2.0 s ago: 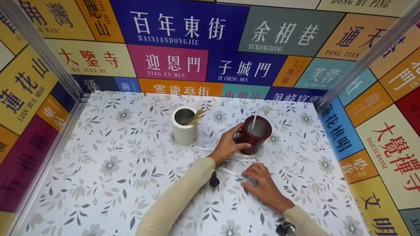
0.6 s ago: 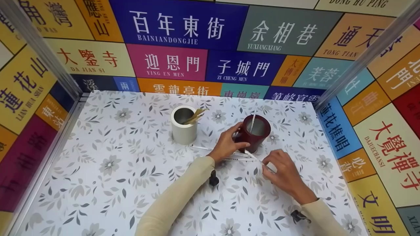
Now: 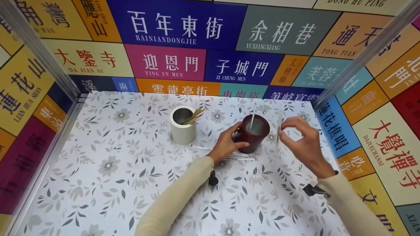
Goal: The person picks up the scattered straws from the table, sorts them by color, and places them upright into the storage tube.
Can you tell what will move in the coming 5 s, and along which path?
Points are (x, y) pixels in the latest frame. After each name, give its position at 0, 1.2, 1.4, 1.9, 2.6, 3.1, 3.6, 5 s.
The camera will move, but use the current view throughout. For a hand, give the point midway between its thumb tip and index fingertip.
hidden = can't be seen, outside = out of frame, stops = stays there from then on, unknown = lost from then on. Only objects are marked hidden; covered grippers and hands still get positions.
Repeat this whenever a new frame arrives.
white wrapped straw: (280, 130) (259, 130) (245, 127) stops
white wrapped straw with print: (235, 159) (235, 159) (235, 159) (235, 159) (235, 159) (230, 160) (228, 166) (299, 121)
right hand: (284, 127) (269, 128) (267, 134) (251, 151) (235, 159) (231, 159) (235, 163) (300, 123)

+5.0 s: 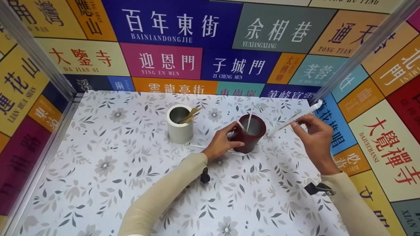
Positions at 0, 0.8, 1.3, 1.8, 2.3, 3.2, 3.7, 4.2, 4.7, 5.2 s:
white wrapped straw with print: (295, 119) (261, 125) (258, 121) stops
white wrapped straw: (205, 147) (205, 147) (205, 147) (205, 147) (205, 147) (222, 159) (221, 163) (241, 166) (255, 154) (271, 126)
right hand: (296, 121) (270, 124) (255, 143) (241, 153) (233, 154) (230, 158) (234, 161) (251, 164) (267, 153) (274, 131)

